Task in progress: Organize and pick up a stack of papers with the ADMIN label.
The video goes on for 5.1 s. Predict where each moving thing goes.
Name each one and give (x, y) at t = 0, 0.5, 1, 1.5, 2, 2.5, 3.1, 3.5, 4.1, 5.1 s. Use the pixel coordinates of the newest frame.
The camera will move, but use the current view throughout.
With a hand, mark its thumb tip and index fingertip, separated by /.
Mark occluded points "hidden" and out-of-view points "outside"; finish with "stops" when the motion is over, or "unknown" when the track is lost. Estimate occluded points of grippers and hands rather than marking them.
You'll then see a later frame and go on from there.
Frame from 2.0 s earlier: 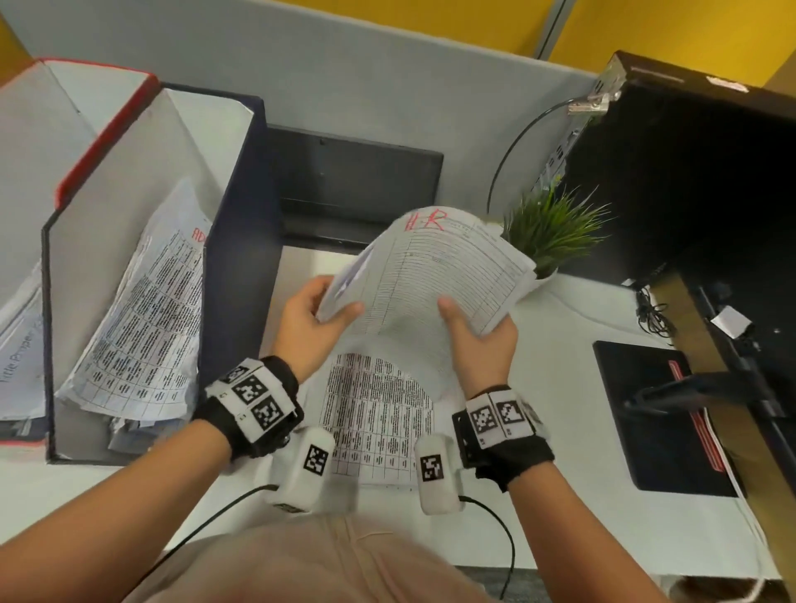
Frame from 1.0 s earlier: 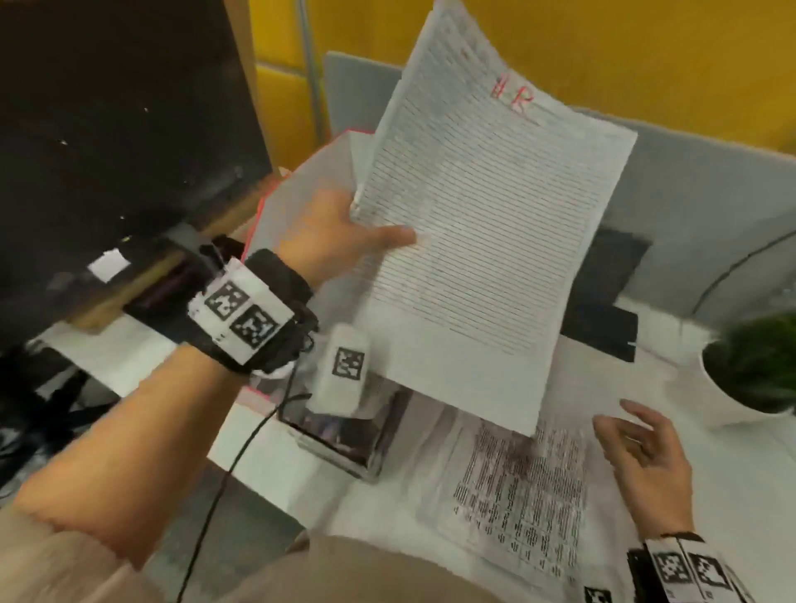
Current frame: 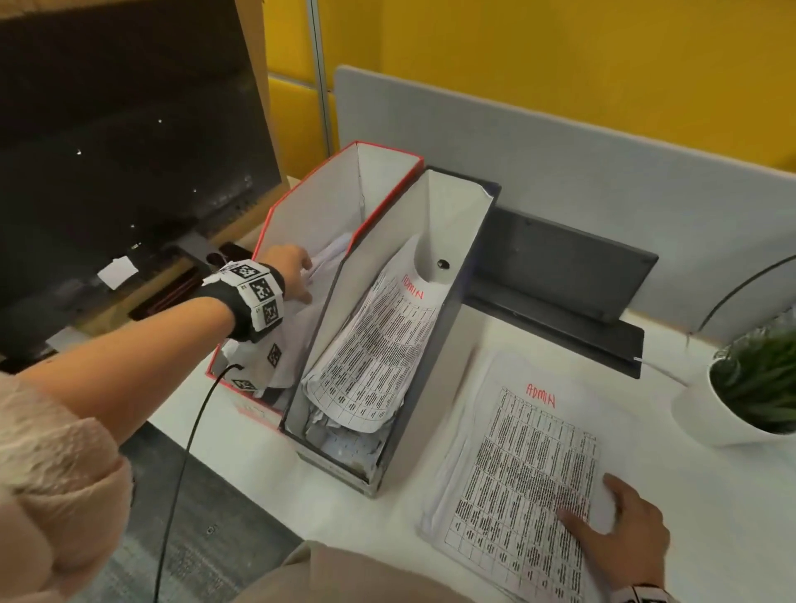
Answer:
paper stack marked HR with ruled table: (305, 296) (284, 339) stops
paper stack marked ADMIN with bold table: (525, 479) (525, 479) (525, 479) (544, 485) (544, 496) (540, 501) (546, 499) (539, 499) (541, 494) (539, 506)
left hand: (310, 300)/(305, 268) (489, 208)/(499, 204) (496, 416)/(470, 412) (492, 405)/(487, 425) (479, 409)/(498, 416) (501, 407)/(498, 391) (491, 379)/(506, 391) (474, 405)/(470, 407) (486, 398)/(504, 395) (502, 418)/(484, 409)
right hand: (554, 515)/(604, 481) (552, 510)/(600, 476) (553, 511)/(608, 480) (551, 515)/(608, 471) (594, 487)/(618, 485) (602, 513)/(622, 514) (620, 516)/(620, 510) (625, 528)/(631, 513) (620, 524)/(631, 519) (612, 528)/(623, 517)

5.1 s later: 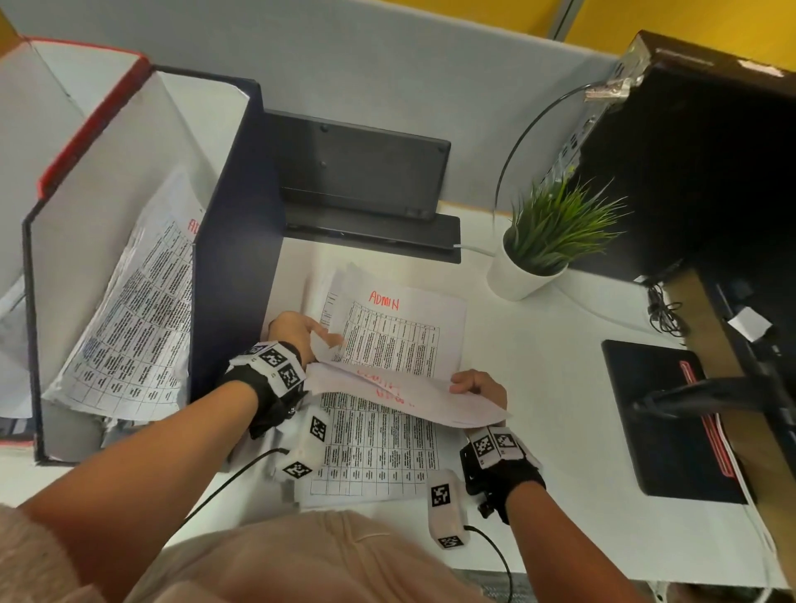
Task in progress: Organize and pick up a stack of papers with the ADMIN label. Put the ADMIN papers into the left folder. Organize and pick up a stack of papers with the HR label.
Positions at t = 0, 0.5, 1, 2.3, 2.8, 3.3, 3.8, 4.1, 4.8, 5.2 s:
paper stack marked ADMIN with bold table: (383, 408) (382, 405) (383, 406) (397, 369) (426, 278) (400, 287) (392, 228) (211, 152) (168, 302) (137, 317)
left hand: (342, 341)/(326, 338) (320, 340)/(335, 338) (315, 335)/(327, 339) (332, 288)/(360, 309) (367, 286)/(369, 258) (359, 294)/(353, 272) (327, 267)/(304, 282) (159, 184)/(136, 189) (125, 304)/(134, 274) (168, 195)/(172, 155)
right hand: (453, 396)/(456, 384) (440, 384)/(458, 383) (440, 381)/(448, 379) (453, 350)/(460, 354) (488, 282)/(501, 268) (434, 298)/(460, 279) (447, 280)/(461, 265) (433, 320)/(447, 310) (417, 399)/(453, 360) (418, 399)/(451, 357)

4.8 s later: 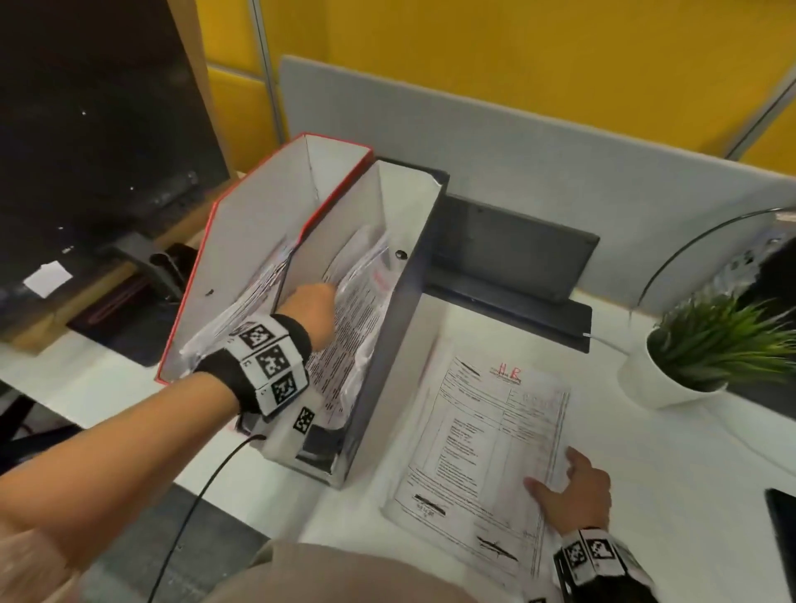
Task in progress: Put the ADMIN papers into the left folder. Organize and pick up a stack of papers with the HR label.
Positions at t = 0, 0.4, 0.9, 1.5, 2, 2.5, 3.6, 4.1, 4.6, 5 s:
paper stack marked HR with signed form: (483, 454) (483, 454) (483, 454) (521, 461) (530, 472) (519, 470) (529, 471) (528, 475) (527, 475) (534, 475)
left hand: (319, 323)/(327, 302) (387, 252)/(397, 224) (448, 394)/(432, 388) (454, 385)/(461, 388) (443, 359)/(444, 378) (446, 395)/(439, 405) (445, 394)/(462, 393) (452, 393)/(433, 396) (440, 385)/(434, 407) (441, 385)/(462, 392)
right hand: (524, 482)/(569, 454) (525, 482)/(567, 449) (522, 483)/(564, 450) (528, 471)/(582, 433) (563, 482)/(564, 471) (546, 471)/(566, 479) (546, 465)/(576, 458) (565, 490)/(585, 494) (567, 476)/(572, 470) (550, 470)/(579, 456)

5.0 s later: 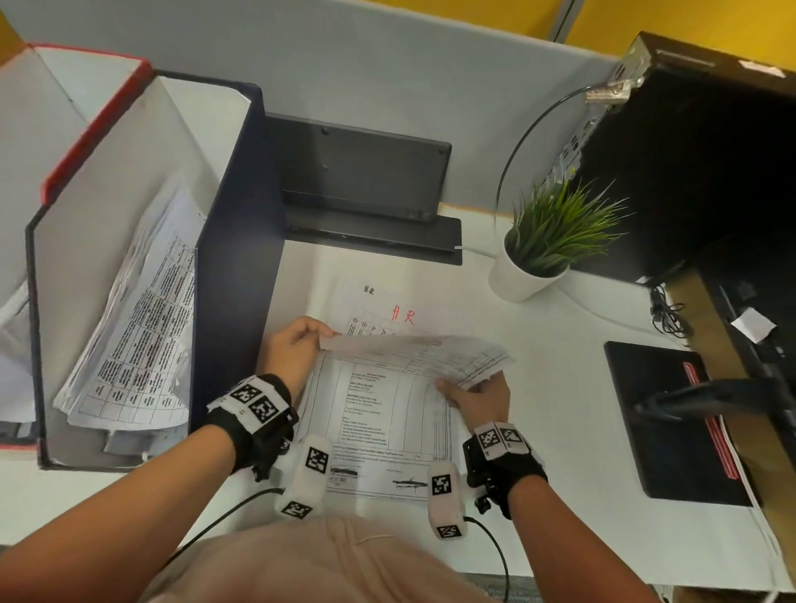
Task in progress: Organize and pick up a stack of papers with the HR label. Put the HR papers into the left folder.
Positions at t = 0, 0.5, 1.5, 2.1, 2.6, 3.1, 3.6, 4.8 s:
paper stack marked HR with signed form: (386, 410) (387, 409) (388, 413) (387, 413) (387, 411) (394, 379) (441, 272) (102, 213)
left hand: (315, 336)/(334, 338) (340, 346)/(323, 353) (317, 341)/(329, 348) (335, 346)/(326, 357) (322, 336)/(335, 341) (331, 304)/(350, 319) (370, 286)/(367, 261) (97, 218)/(78, 184)
right hand: (437, 384)/(460, 364) (458, 392)/(468, 394) (444, 376)/(453, 377) (463, 391)/(467, 382) (444, 387)/(472, 392) (450, 343)/(458, 339) (474, 283)/(505, 269) (418, 350)/(424, 339)

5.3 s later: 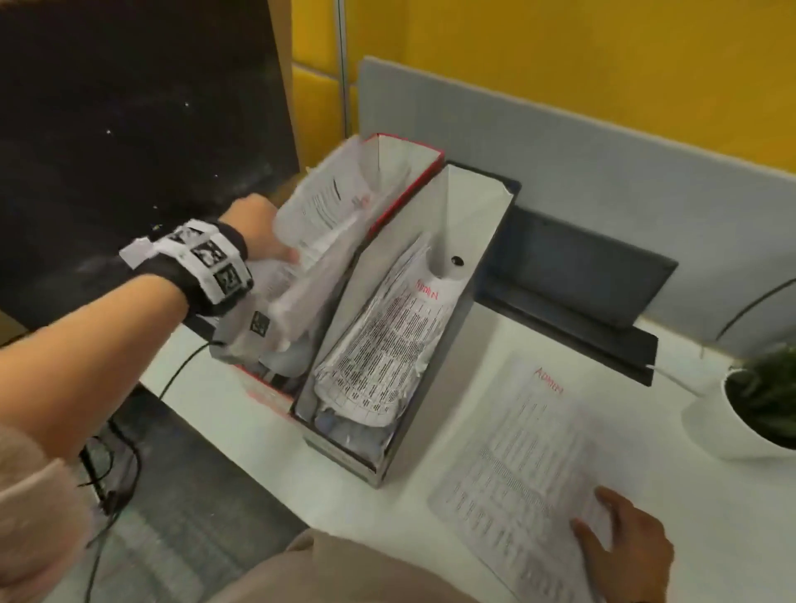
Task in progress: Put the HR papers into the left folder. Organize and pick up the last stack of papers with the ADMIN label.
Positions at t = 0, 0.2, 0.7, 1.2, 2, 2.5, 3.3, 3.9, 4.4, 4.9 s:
paper stack marked HR with signed form: (317, 249) (318, 288) (307, 331) stops
paper stack marked ADMIN with faint print: (535, 479) (535, 479) (535, 479) (535, 479) (549, 476) (543, 489) (554, 506) (555, 507) (558, 507) (553, 518)
left hand: (302, 260)/(273, 243) (314, 274)/(311, 264) (436, 186)/(441, 180) (512, 420)/(501, 401) (498, 407)/(501, 412) (499, 420)/(510, 431) (523, 408)/(520, 391) (504, 396)/(496, 396) (490, 407)/(499, 429) (503, 409)/(522, 419)
right hand: (568, 528)/(596, 495) (569, 526)/(595, 493) (570, 524)/(591, 491) (569, 525)/(591, 487) (577, 500)/(651, 478) (593, 487)/(654, 480) (624, 529)/(632, 527) (630, 529)/(654, 544) (643, 535)/(658, 547) (615, 516)/(640, 506)

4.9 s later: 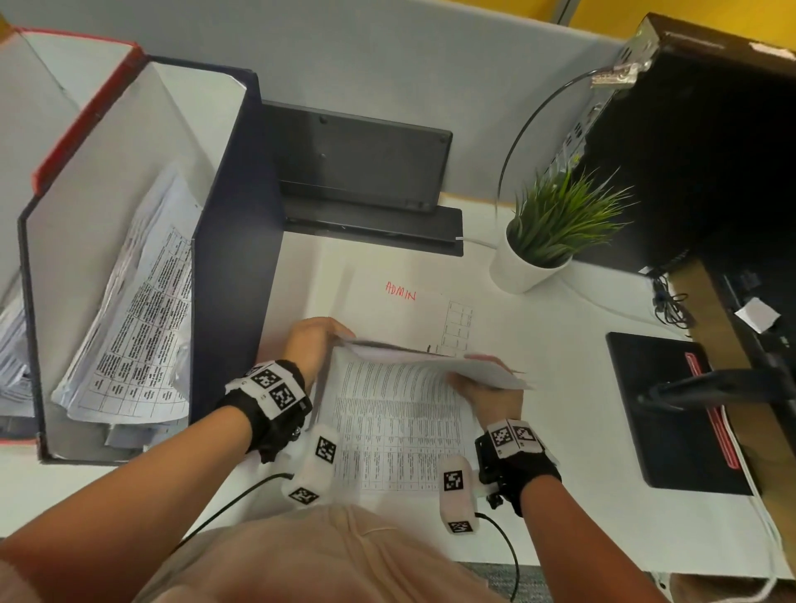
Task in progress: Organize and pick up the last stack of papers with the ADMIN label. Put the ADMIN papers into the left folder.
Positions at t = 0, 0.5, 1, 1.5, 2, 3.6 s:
paper stack marked ADMIN with faint print: (398, 408) (400, 408) (403, 403) (403, 389) (408, 359) (328, 187)
left hand: (331, 332)/(351, 334) (352, 335)/(341, 341) (342, 321)/(355, 324) (337, 327)/(354, 329) (369, 339)/(372, 319) (252, 202)/(224, 185)
right hand: (452, 377)/(467, 361) (464, 389)/(471, 388) (453, 376)/(480, 376) (454, 369)/(468, 366) (466, 352)/(493, 348) (475, 308)/(484, 294)

